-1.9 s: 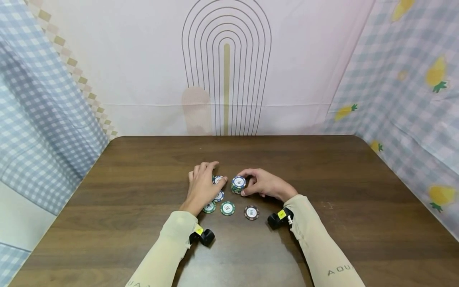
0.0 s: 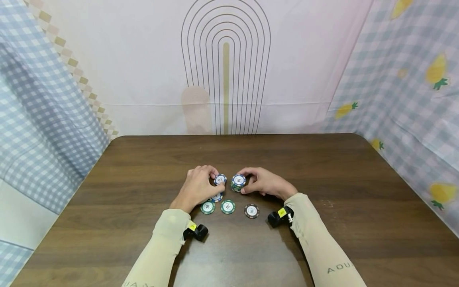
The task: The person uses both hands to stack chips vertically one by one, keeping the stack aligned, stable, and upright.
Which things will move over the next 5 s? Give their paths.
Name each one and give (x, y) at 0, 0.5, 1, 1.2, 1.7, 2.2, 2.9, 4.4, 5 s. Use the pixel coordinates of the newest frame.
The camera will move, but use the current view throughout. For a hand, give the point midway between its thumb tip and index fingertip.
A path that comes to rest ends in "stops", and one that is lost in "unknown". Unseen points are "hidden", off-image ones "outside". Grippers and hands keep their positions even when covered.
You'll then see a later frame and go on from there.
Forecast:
blue and white poker chip: (220, 179) (220, 178) (222, 172) (223, 173) (226, 176) (235, 178) stops
left hand: (222, 181) (222, 179) (225, 174) (227, 175) (230, 176) (239, 180) (242, 180) (216, 177) (211, 183)

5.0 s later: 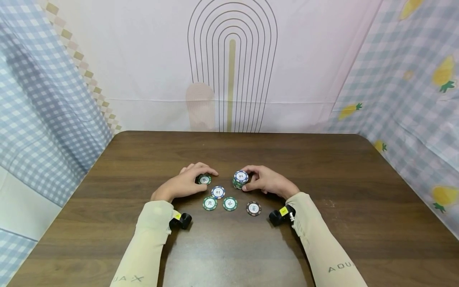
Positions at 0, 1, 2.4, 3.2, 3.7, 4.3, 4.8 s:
green and white poker chip: (205, 179) (205, 176) (216, 175) (226, 174) (233, 173) (237, 173) (241, 175)
left hand: (214, 180) (207, 177) (220, 176) (230, 175) (236, 174) (241, 174) (245, 176)

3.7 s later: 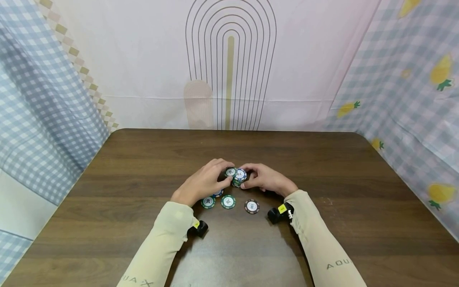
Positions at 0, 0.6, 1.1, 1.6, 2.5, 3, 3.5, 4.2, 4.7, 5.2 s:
green and white poker chip: (231, 171) (236, 172) (239, 173) stops
blue and white poker chip: (218, 193) (218, 193) (218, 193) (218, 193) (218, 193) (218, 193) (218, 189) (216, 189) (220, 184) (220, 179)
left hand: (235, 173) (239, 173) (243, 174) (243, 173) (225, 176) (220, 184) (224, 187) (220, 190) (223, 186) (223, 181)

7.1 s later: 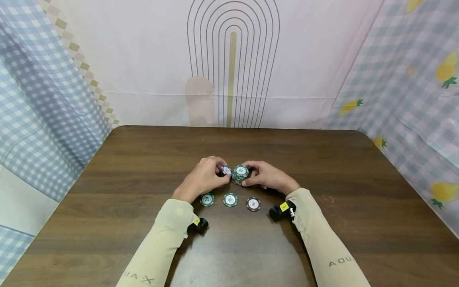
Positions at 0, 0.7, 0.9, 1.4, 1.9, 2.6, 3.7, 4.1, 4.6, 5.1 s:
blue and white poker chip: (226, 171) (227, 167) (228, 165) (237, 165) (242, 169) stops
green and white poker chip: (207, 199) (207, 199) (207, 199) (207, 199) (207, 199) (207, 199) (207, 199) (207, 199) (209, 189) (208, 190)
left hand: (229, 172) (231, 168) (232, 166) (240, 166) (244, 170) (242, 170) (225, 195) (220, 197) (215, 191) (213, 191)

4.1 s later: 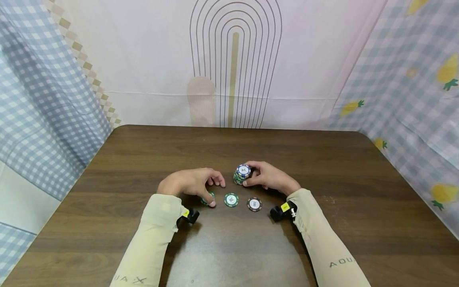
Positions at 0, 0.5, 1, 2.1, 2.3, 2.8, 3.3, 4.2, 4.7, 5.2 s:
green and white poker chip: (208, 199) (211, 189) (210, 190) (217, 188) (218, 188) (218, 187) (220, 186) (225, 178) (226, 177) (227, 174)
left hand: (221, 197) (216, 191) (214, 191) (219, 188) (220, 188) (220, 189) (221, 188) (226, 180) (228, 178) (228, 176)

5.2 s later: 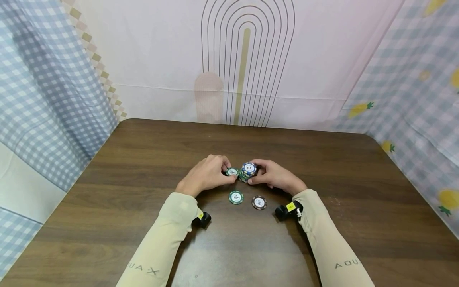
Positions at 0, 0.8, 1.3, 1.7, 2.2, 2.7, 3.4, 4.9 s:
green and white poker chip: (232, 172) (235, 167) (240, 165) (243, 165) (245, 166) (248, 167) stops
left hand: (234, 174) (236, 168) (241, 166) (245, 166) (248, 167) (251, 167) (254, 168) (241, 199)

